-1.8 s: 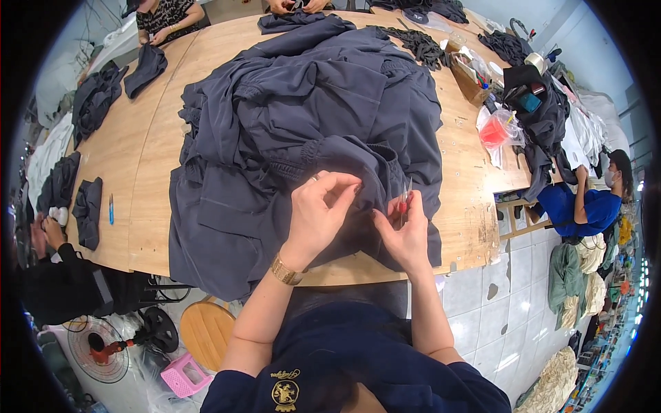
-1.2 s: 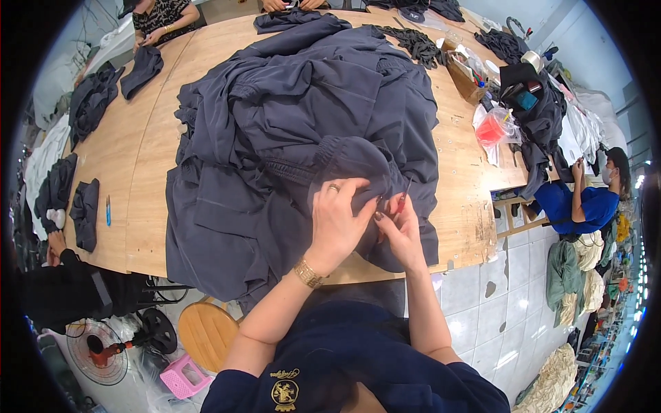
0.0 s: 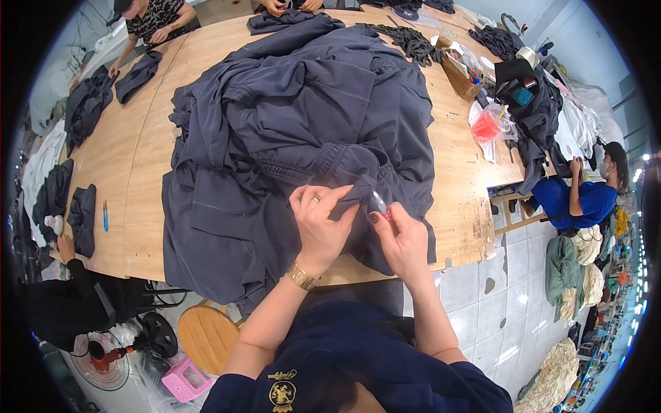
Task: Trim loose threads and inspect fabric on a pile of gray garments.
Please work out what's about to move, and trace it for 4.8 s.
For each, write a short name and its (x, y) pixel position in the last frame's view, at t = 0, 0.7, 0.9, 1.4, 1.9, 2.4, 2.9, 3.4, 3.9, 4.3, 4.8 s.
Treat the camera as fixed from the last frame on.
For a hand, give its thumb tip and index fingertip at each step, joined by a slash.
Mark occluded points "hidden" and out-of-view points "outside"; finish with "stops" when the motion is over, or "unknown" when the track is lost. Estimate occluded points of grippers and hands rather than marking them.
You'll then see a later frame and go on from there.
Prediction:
gray shorts with elastic waistband: (351, 198) (352, 198) (350, 199) (344, 204) (339, 205) (336, 206) (336, 207) (340, 205) (342, 205) (343, 205) (329, 223)
red-handled thread snips: (382, 208) (373, 210) (377, 208) (387, 211) (390, 211) (370, 194) (386, 206) (389, 208) (386, 211) (377, 211) (396, 199)
left hand: (354, 206)/(350, 190) (356, 204)/(348, 195) (352, 203)/(344, 194) (307, 183)/(302, 178) (326, 206)/(321, 201) (332, 205)/(334, 209) (329, 204)/(326, 202) (336, 204)/(331, 206) (340, 204)/(335, 205) (340, 201)/(334, 203) (283, 225)/(277, 221)
right hand: (373, 214)/(388, 224) (364, 217)/(381, 225) (368, 213)/(385, 222) (362, 222)/(385, 218) (360, 225)/(385, 221) (349, 209)/(361, 200) (357, 215)/(376, 211) (360, 211)/(374, 202) (361, 213)/(376, 207) (358, 216)/(371, 207) (369, 203)/(383, 201)

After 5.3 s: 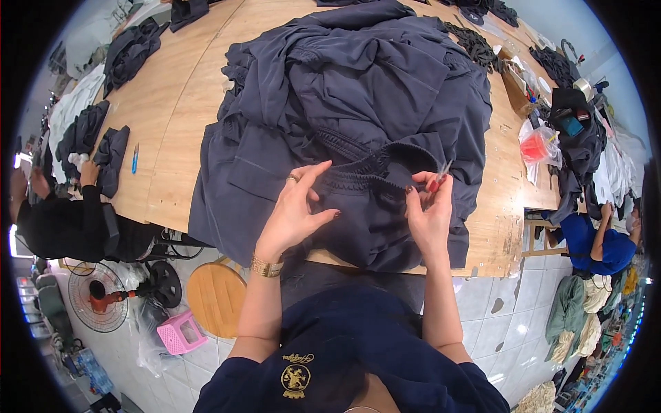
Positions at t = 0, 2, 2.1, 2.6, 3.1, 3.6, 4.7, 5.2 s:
gray shorts with elastic waistband: (367, 206) (377, 206) (376, 206) (380, 201) stops
red-handled thread snips: (437, 181) (404, 202) (404, 202) (400, 205) (391, 219) (382, 234) (377, 203) (376, 200)
left hand: (337, 214)/(331, 165) (329, 193)/(328, 191) (331, 193)/(330, 192) (350, 203)/(351, 203) (338, 187)/(342, 188) (354, 207)/(330, 189) (339, 192)/(340, 189) (342, 196)/(343, 192)
right hand: (413, 189)/(424, 185) (371, 212)/(389, 208) (376, 207)/(393, 205) (370, 199)/(390, 201) (362, 231)/(383, 237) (357, 220)/(372, 218) (376, 212)/(393, 213) (375, 210)/(391, 212)

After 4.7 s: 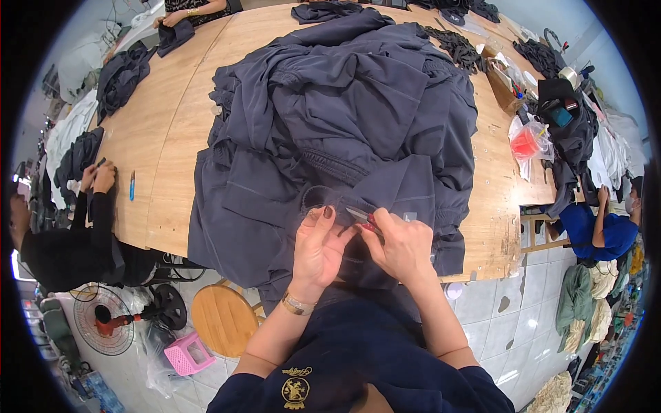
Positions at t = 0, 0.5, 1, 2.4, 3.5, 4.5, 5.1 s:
left hand: (327, 212)/(327, 209) (330, 216)/(330, 212) (341, 229)/(339, 225) (360, 240)/(355, 239) (338, 219)/(336, 206) (343, 236)/(346, 230) (350, 241)/(350, 231)

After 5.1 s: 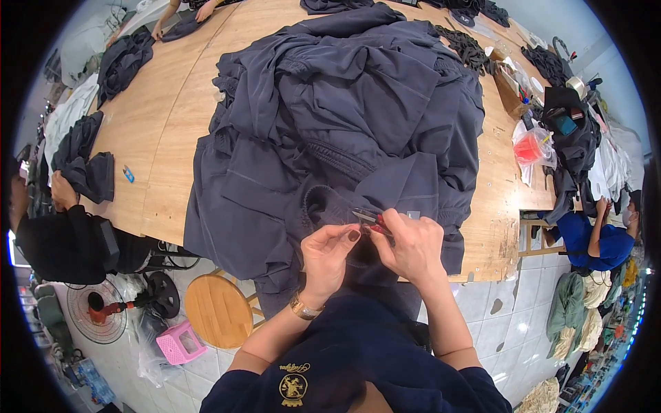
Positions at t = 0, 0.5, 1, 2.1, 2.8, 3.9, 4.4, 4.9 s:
red-handled thread snips: (373, 219) (372, 219) (388, 208) (382, 209) (392, 206) (363, 217) (376, 270) (366, 224)
left hand: (352, 236)/(353, 227) (359, 241)/(360, 232) (339, 225)/(333, 204) (333, 215)/(326, 190) (339, 218)/(330, 194) (319, 226)/(335, 195) (341, 219)/(342, 218) (328, 222)/(327, 220)
right hand: (375, 230)/(391, 229) (373, 228)/(390, 227) (369, 216)/(384, 212) (372, 219)/(389, 216) (376, 214)/(392, 219) (351, 224)/(365, 218) (357, 283)/(366, 271) (359, 237)/(382, 233)

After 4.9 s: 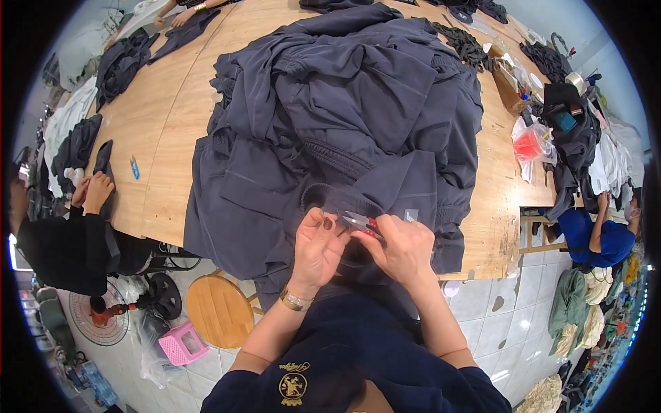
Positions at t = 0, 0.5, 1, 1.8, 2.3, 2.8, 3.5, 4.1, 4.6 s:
red-handled thread snips: (365, 223) (362, 221) (386, 216) (362, 226) (362, 226) (358, 230) (380, 217) (380, 214) (375, 220)
left hand: (326, 222)/(325, 219) (332, 227)/(334, 227) (349, 230)/(328, 203) (330, 226)/(327, 226) (328, 225)/(327, 227) (325, 224)/(327, 228) (334, 221)/(326, 203) (347, 222)/(331, 191) (336, 216)/(327, 189)
right hand: (357, 236)/(380, 232) (352, 230)/(379, 235) (364, 225)/(387, 223) (358, 235)/(381, 236) (357, 234)/(381, 237) (355, 239)/(376, 238) (368, 227)/(376, 214) (369, 223)/(374, 213) (366, 229)/(386, 228)

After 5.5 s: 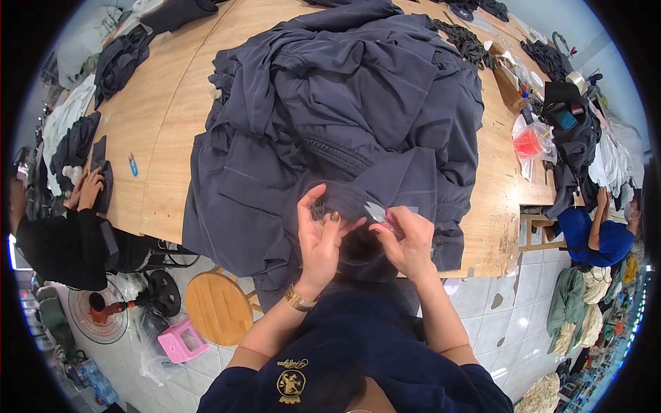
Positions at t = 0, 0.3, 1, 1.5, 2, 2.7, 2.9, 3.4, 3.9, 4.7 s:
red-handled thread snips: (383, 218) (372, 217) (377, 217) (368, 221) (371, 222) (383, 201) (401, 190) (383, 201) (362, 247) (398, 200)
left hand: (334, 212)/(321, 185) (334, 212)/(321, 185) (333, 212)/(322, 184) (333, 214)/(322, 186) (331, 212)/(322, 185) (345, 220)/(328, 189) (345, 219)/(326, 188) (350, 221)/(333, 191) (341, 202)/(361, 202) (337, 203)/(355, 196)
right hand: (366, 229)/(384, 220) (367, 228)/(387, 222) (367, 230)/(388, 223) (362, 233)/(383, 227) (366, 232)/(387, 228) (375, 203)/(384, 195) (382, 194)/(390, 187) (371, 209)/(373, 200) (380, 237)/(374, 216) (384, 202)/(381, 206)

